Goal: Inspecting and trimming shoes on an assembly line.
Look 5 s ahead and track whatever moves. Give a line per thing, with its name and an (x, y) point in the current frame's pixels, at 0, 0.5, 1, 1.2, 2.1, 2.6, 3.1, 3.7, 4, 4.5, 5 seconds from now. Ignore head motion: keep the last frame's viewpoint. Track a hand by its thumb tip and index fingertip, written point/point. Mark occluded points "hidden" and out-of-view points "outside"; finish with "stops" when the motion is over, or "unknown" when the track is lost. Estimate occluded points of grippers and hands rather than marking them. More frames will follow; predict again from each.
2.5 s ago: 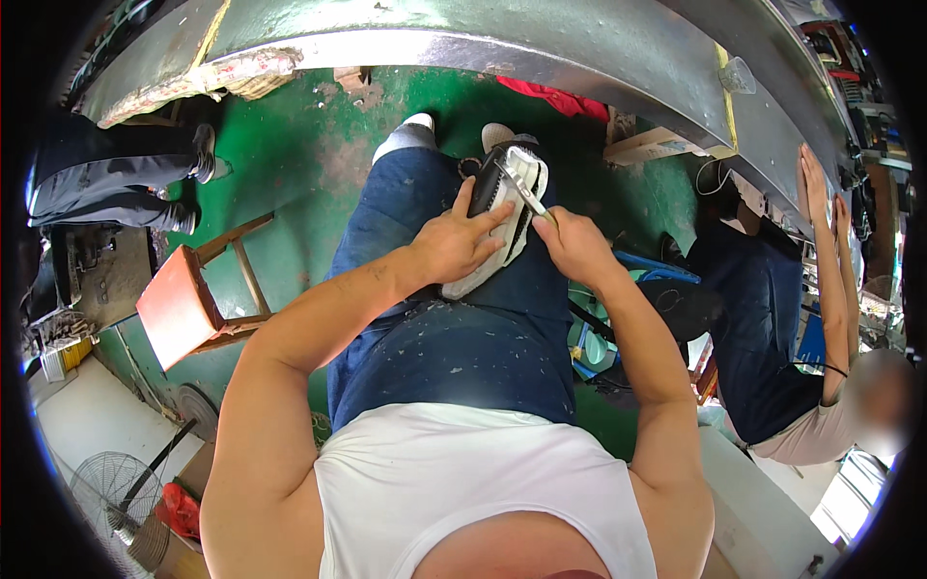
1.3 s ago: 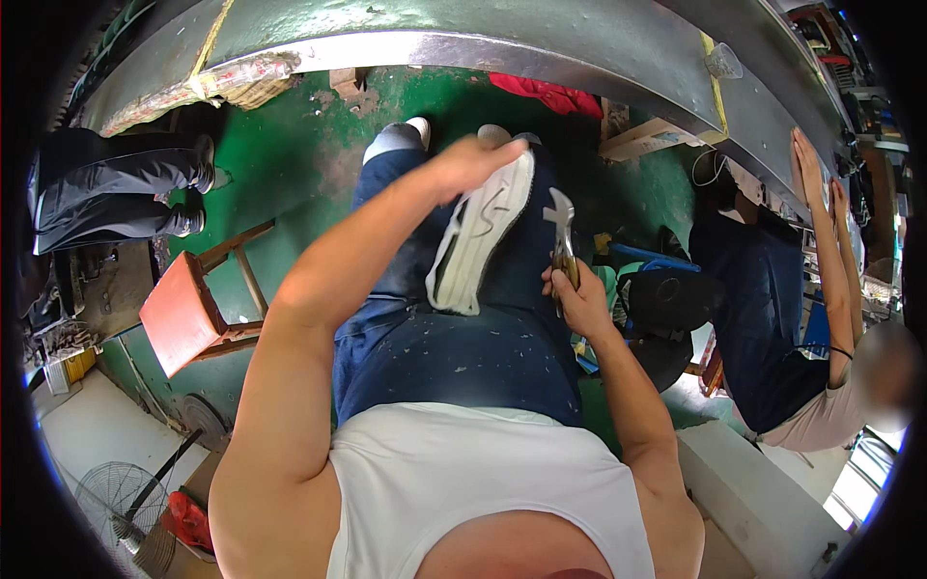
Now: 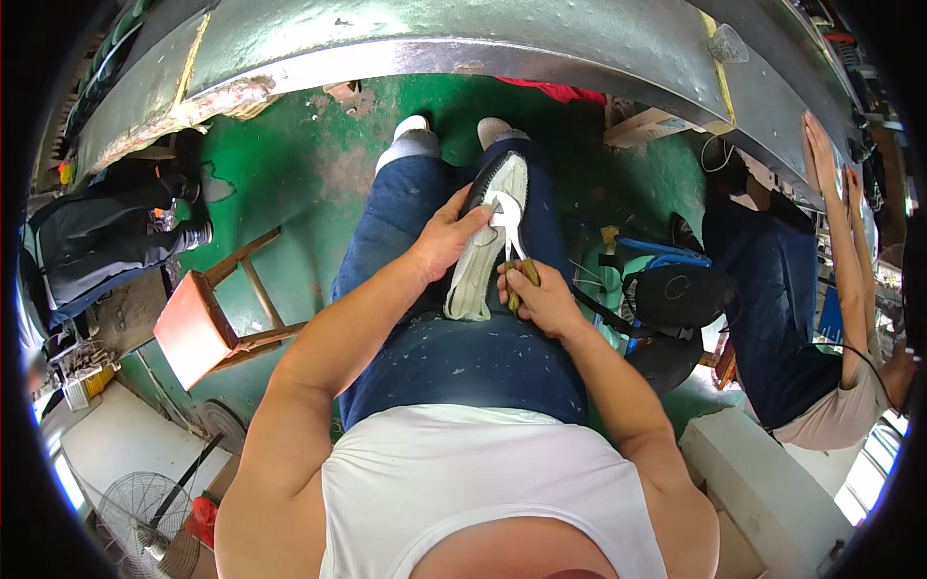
metal lasting pliers: (513, 243) (566, 228) (544, 217) (542, 258) (523, 283) (507, 281) (498, 288) (509, 328) (520, 331) (524, 249) (601, 91)
black shoe on green last: (490, 236) (495, 240) (490, 243) (487, 243) (493, 242) (489, 243) (485, 239) (495, 243) (494, 244) (492, 238) (343, 107)
left hand: (489, 205)/(490, 186) (508, 204)/(503, 197) (510, 215)/(509, 204) (511, 215)/(513, 208) (504, 243)/(504, 207) (497, 240)/(494, 208) (491, 236)/(492, 208) (487, 261)/(470, 210) (475, 287)/(456, 223) (486, 260)/(465, 207) (343, 102)/(350, 76)
right hand: (509, 271)/(500, 274) (565, 246)/(556, 259) (551, 246)/(560, 256) (558, 295)/(564, 292) (542, 309)/(543, 292) (551, 307)/(549, 275) (528, 308)/(531, 296) (547, 334)/(545, 325) (554, 340)/(556, 332) (532, 275)/(535, 285) (594, 126)/(605, 108)

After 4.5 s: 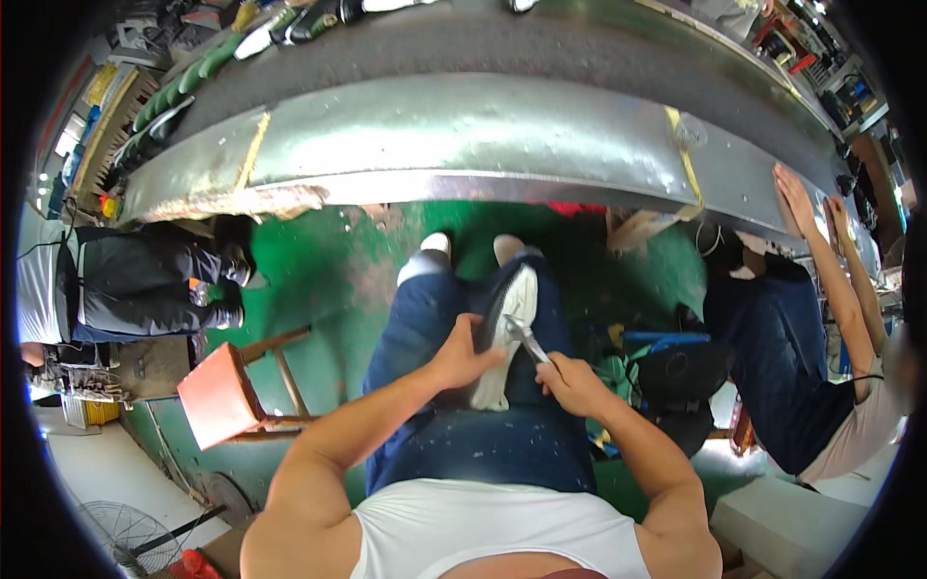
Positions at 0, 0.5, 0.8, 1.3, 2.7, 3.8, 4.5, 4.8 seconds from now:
metal lasting pliers: (532, 345) (584, 202) (528, 70) (530, 68) (517, 65) (547, 289) (483, 351) (483, 335)
black shoe on green last: (504, 336) (393, 221) (381, 29) (360, 23) hidden (385, 31) hidden hidden
black shoe on green last: hidden outside outside outside (383, 11) (483, 354) (433, 360) (427, 358)
left hand: (499, 356)/(481, 311) (389, 217)/(391, 195) (382, 67)/(375, 32) (370, 42)/(371, 28) (361, 45)/(357, 48) (525, 332)/(530, 292) (432, 322)/(429, 272) (422, 313)/(425, 277)
right hand: (540, 365)/(543, 375) (580, 232)/(589, 216) (539, 89)/(552, 74) (541, 83)/(553, 70) (525, 80)/(541, 75) (540, 329)/(546, 306) (485, 387)/(472, 374) (483, 363)/(481, 360)

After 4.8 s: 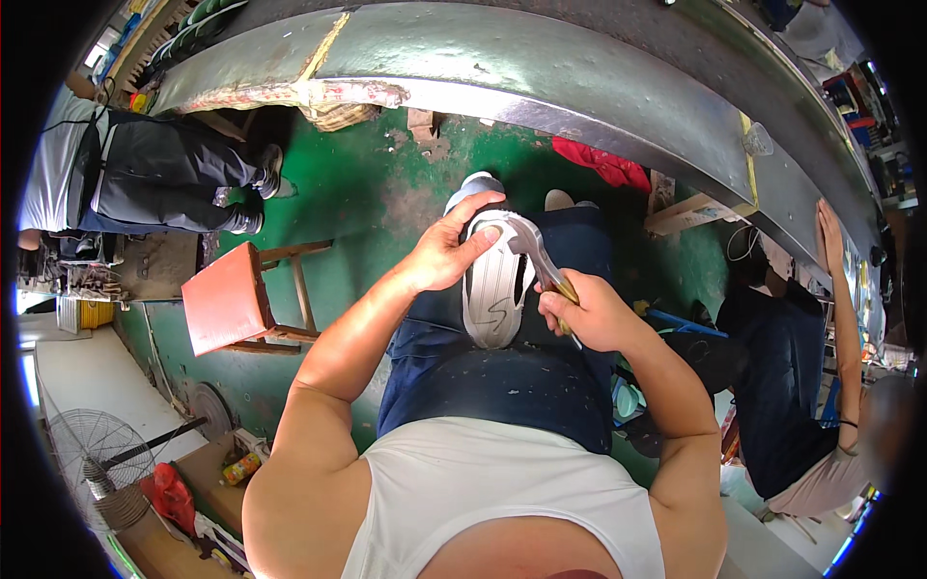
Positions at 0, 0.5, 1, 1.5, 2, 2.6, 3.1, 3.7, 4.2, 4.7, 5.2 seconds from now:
metal lasting pliers: (547, 271) (520, 254) (512, 205) (605, 194) (621, 289) (567, 301) (552, 306) (552, 301) (575, 297) (584, 283) (575, 245)
black shoe on green last: (498, 278) (488, 271) (485, 269) (526, 270) (537, 274) (555, 281) (549, 280) (550, 276) (550, 272) (560, 271) (552, 270)
left hand: (494, 234)/(502, 200) (482, 224)/(486, 195) (484, 216)/(485, 192) (548, 207)/(552, 197) (550, 234)/(544, 236) (525, 313)/(533, 257) (511, 245)/(530, 263) (509, 242)/(533, 262) (517, 249)/(524, 255) (543, 277)/(557, 245) (543, 285)/(555, 248)
right hand: (543, 299)/(539, 296) (530, 283)/(537, 272) (523, 238)/(529, 250) (596, 208)/(581, 199) (619, 302)/(596, 302) (589, 328)/(591, 294) (565, 337)/(569, 325) (575, 329)/(578, 317) (585, 328)/(587, 299) (595, 309)/(599, 294) (581, 264)/(591, 268)

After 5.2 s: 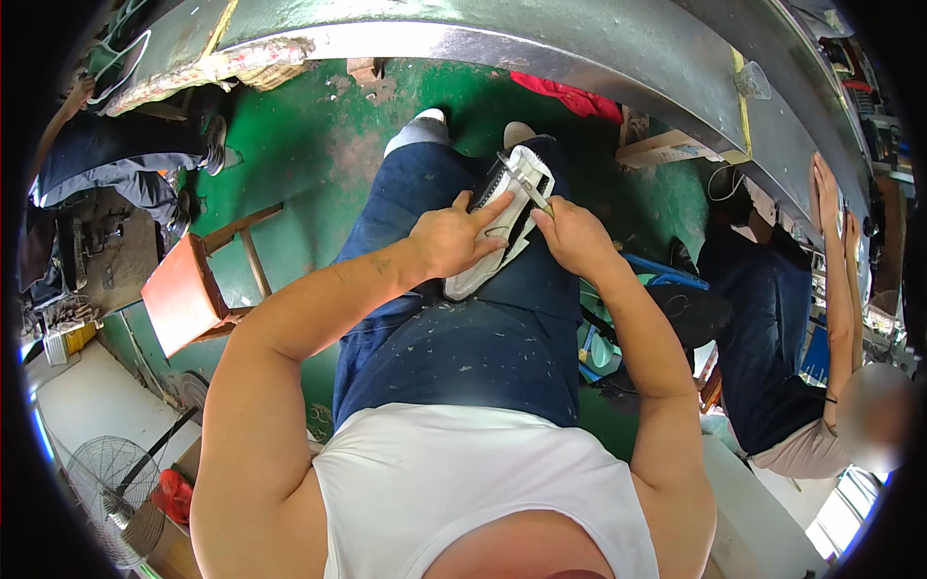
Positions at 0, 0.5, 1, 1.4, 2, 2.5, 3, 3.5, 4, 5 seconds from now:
metal lasting pliers: (530, 190) (505, 228) (589, 248) (594, 236) (549, 244) (526, 242) (573, 239) (559, 194) (533, 264) (529, 313)
black shoe on green last: (500, 224) (502, 218) (498, 184) (494, 214) (509, 235) (499, 231) (506, 231) (506, 233) (506, 235) (518, 237)
left hand: (494, 238)/(507, 195) (479, 240)/(462, 203) (481, 205)/(498, 110) (549, 154)/(545, 121) (495, 189)/(508, 201) (510, 191)/(507, 188) (532, 198)/(519, 191) (533, 206)/(515, 194) (534, 209)/(520, 198) (514, 240)/(500, 185)
right hand: (538, 212)/(550, 214) (523, 248)/(531, 245) (573, 273)/(568, 258) (570, 268)/(566, 261) (561, 279)/(570, 251) (514, 270)/(513, 269) (576, 257)/(559, 265) (564, 222)/(571, 242) (549, 293)/(560, 275) (545, 340)/(547, 324)

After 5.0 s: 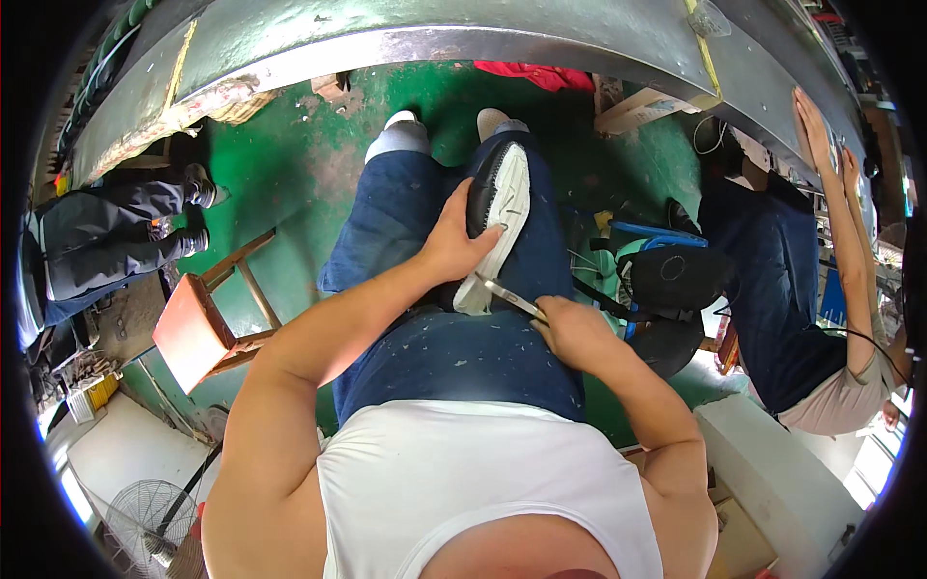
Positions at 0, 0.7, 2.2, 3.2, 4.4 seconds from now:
metal lasting pliers: (516, 300) (493, 262) (509, 291) stops
black shoe on green last: (494, 224) (480, 229) (365, 76) (340, 83) outside
left hand: (490, 228)/(467, 176) (468, 273)/(443, 205) (369, 54)/(458, 47) (390, 66)/(460, 57) outside
right hand: (539, 324)/(539, 307) (510, 282)/(523, 274) (524, 254)/(532, 221) (486, 138)/(477, 75) (600, 31)/(624, 9)

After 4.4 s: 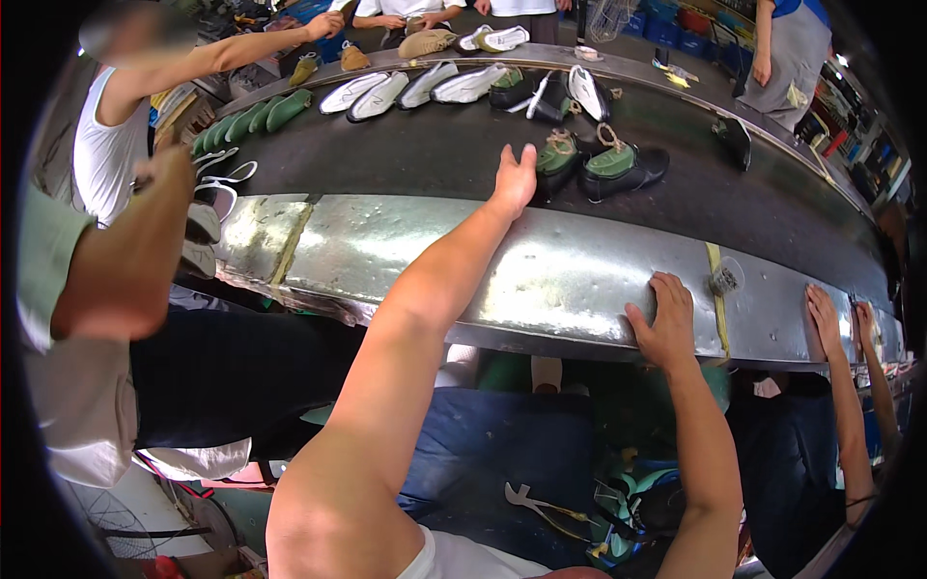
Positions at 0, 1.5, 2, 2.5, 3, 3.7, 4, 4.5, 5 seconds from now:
black shoe on green last: (553, 164) (528, 181) stops
left hand: (527, 145)/(504, 146) (434, 197)/(427, 201) (428, 197)/(422, 199) (421, 198)/(416, 200) (418, 199)/(412, 198) stops

